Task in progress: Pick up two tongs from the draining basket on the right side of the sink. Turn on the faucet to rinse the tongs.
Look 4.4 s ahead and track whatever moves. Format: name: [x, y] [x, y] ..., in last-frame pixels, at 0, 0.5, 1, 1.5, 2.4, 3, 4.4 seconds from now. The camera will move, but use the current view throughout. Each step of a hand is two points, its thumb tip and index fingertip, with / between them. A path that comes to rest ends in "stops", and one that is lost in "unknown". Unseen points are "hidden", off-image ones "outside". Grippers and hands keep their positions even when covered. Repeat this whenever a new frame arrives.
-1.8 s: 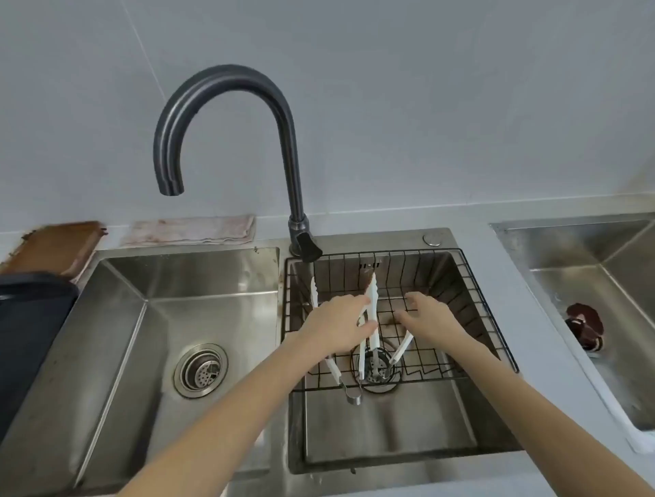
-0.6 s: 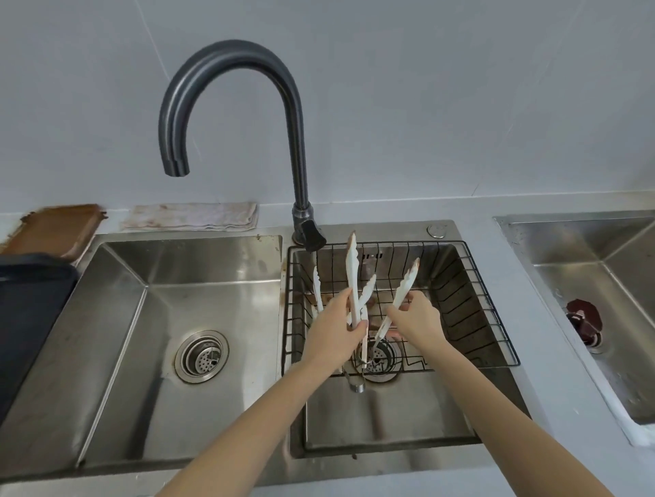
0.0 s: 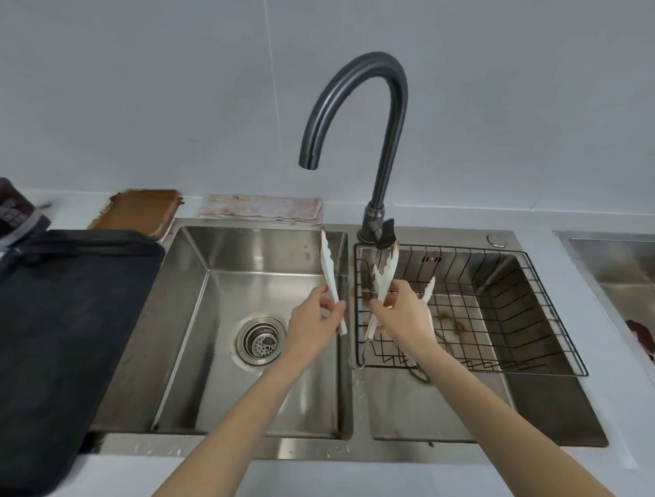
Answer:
white tongs with metal hinge: [356, 293] [312, 281] [287, 267] [287, 266] [281, 296] [259, 301] [274, 299]
left hand: [343, 298]/[329, 282] [297, 283]/[296, 281] [275, 268]/[276, 266] [275, 269]/[277, 269] [265, 305]/[271, 302] [251, 310]/[244, 296] [262, 312]/[273, 317]
right hand: [373, 299]/[383, 280] [330, 286]/[345, 268] [369, 229]/[395, 222] [382, 216]/[383, 223] [339, 242]/[349, 228] [298, 282]/[289, 276] [306, 251]/[301, 250]

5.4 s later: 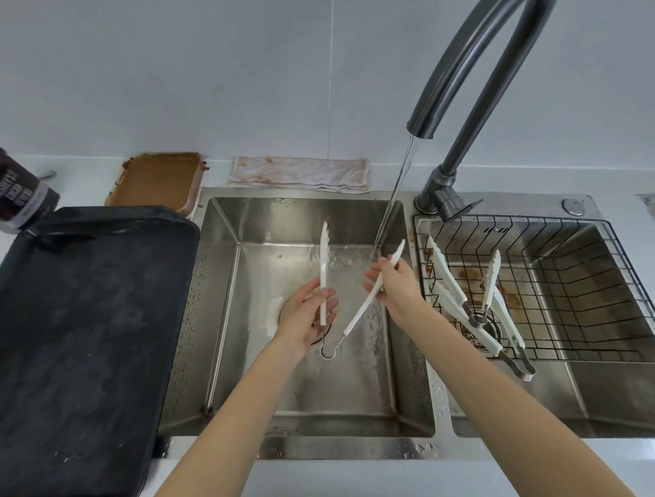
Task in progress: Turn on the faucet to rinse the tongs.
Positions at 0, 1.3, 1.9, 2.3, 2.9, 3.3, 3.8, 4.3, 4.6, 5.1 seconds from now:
white tongs with metal hinge: [348, 289] [374, 288] [394, 277] [397, 264] [384, 279] [379, 277] [365, 288] [355, 272] [351, 277] [342, 296]
left hand: [327, 290]/[328, 280] [353, 249]/[363, 249] [367, 253]/[379, 256] [372, 237]/[381, 228] [385, 219]/[401, 223] [401, 202]/[393, 225] [340, 222]/[348, 233] [320, 246]/[328, 250] [335, 260]/[334, 255] [330, 278]/[322, 265]
right hand: [377, 260]/[375, 257] [409, 256]/[413, 252] [398, 228]/[417, 217] [400, 235]/[412, 234] [402, 273]/[406, 272] [394, 264]/[397, 264] [388, 243]/[385, 251] [377, 206]/[363, 211] [386, 228]/[371, 231] [364, 291]/[360, 286]

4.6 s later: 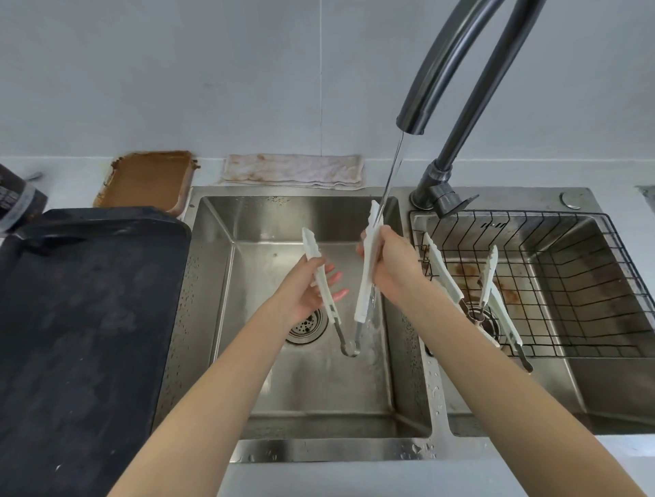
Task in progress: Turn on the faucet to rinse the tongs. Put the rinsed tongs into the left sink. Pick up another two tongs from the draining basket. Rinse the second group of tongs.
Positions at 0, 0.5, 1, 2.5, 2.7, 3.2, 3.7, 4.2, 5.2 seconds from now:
white tongs with metal hinge: [345, 277] [338, 294] [341, 316] [343, 324] stops
white tongs with metal hinge: [468, 279] [468, 279] [468, 279] [468, 279] [467, 280] [460, 278] [464, 281] [411, 293] [403, 278]
left hand: [329, 260]/[328, 254] [325, 277]/[316, 264] [328, 307]/[317, 289] [445, 280]/[441, 272] [466, 287]/[455, 275] [468, 290]/[457, 285] [475, 284]/[456, 284] [403, 280]/[411, 299] [374, 256]/[388, 261]
right hand: [380, 226]/[364, 229] [359, 289]/[356, 285] [356, 318]/[351, 313] [485, 280]/[480, 268] [485, 287]/[486, 276] [477, 294]/[483, 281] [478, 308]/[491, 287] [440, 302]/[427, 308] [429, 291]/[424, 300]

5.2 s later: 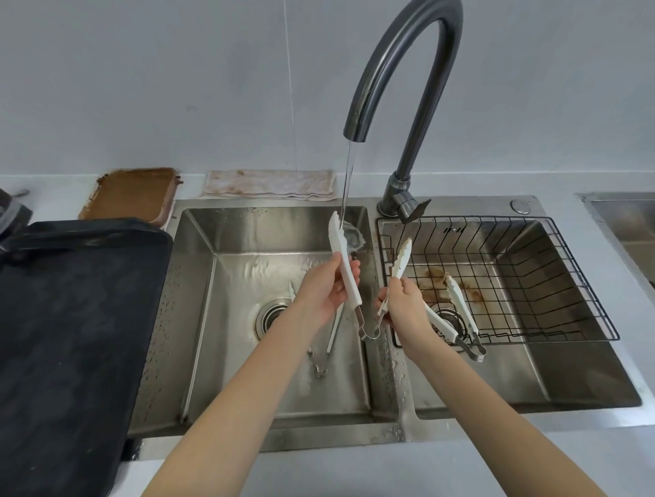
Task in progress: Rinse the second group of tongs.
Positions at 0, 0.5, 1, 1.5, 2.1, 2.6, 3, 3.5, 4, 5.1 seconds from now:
white tongs with metal hinge: [369, 276] [376, 277] [379, 274] [387, 267] [367, 274] [329, 287] [327, 288] [314, 283] [317, 293] [320, 277]
left hand: [341, 255]/[354, 259] [344, 253]/[355, 260] [355, 268]/[361, 262] [348, 227]/[358, 235] [310, 228]/[330, 252] [275, 261]/[303, 268] [267, 240]/[288, 253] [275, 203]/[279, 224] [294, 221]/[310, 225] [264, 242]/[283, 245]
right hand: [391, 285]/[385, 291] [392, 271]/[405, 252] [383, 269]/[402, 242] [404, 262]/[405, 239] [382, 257]/[387, 239] [336, 241]/[323, 240] [343, 228]/[333, 232] [339, 231]/[327, 228] [330, 251]/[319, 246] [330, 202]/[329, 220]

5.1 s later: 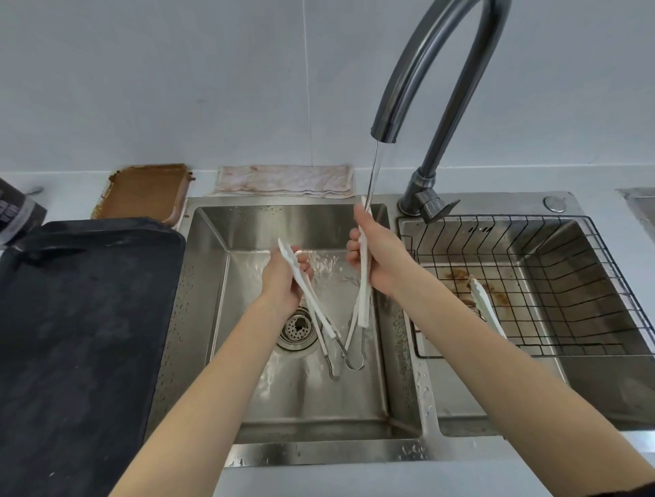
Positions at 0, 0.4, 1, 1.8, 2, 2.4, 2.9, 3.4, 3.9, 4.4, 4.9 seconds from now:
white tongs with metal hinge: [339, 284] [344, 277] [375, 273] [354, 275] [353, 270] [331, 300] [330, 342] [337, 349] [337, 350] [334, 342] [338, 352]
left hand: [279, 245]/[299, 249] [278, 223]/[312, 231] [366, 212]/[373, 207] [313, 241]/[314, 235] [317, 254]/[319, 251] [300, 269]/[303, 269] [304, 309]/[307, 317] [313, 317]/[311, 318] [311, 323]/[314, 317] [309, 316]/[315, 312] [336, 294]/[334, 265]
right hand: [350, 204]/[349, 223] [374, 202]/[352, 221] [414, 237]/[388, 241] [345, 175]/[337, 187] [355, 162]/[350, 183] [345, 263]/[354, 270] [344, 310]/[352, 318] [354, 322]/[364, 326] [360, 323]/[366, 321] [345, 315]/[356, 307] [368, 296]/[373, 270]

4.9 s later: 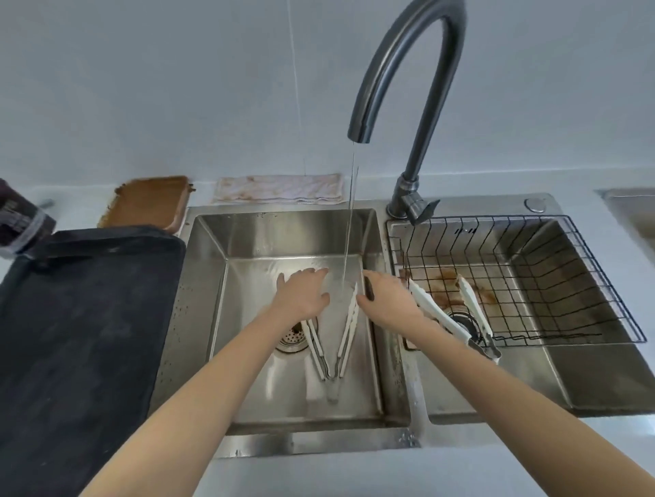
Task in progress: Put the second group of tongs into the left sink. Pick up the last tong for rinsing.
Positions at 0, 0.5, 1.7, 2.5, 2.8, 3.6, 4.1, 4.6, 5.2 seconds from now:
white tongs with metal hinge: [458, 316] [458, 316] [466, 301] [385, 285] [373, 268] [388, 268] [389, 276] [393, 278] [384, 261]
left hand: [327, 291]/[326, 265] [412, 306]/[413, 278] [454, 312]/[450, 283] [351, 273]/[349, 262] [345, 269]/[351, 263] [362, 264]/[368, 261] [356, 264]/[363, 267] [368, 233]/[370, 239] [351, 230]/[360, 227]
right hand: [357, 291]/[362, 268] [460, 304]/[462, 285] [481, 290]/[479, 276] [404, 271]/[408, 250] [385, 258]/[394, 230] [398, 257]/[405, 230] [404, 263]/[411, 240] [409, 287]/[404, 280] [399, 264]/[399, 262]

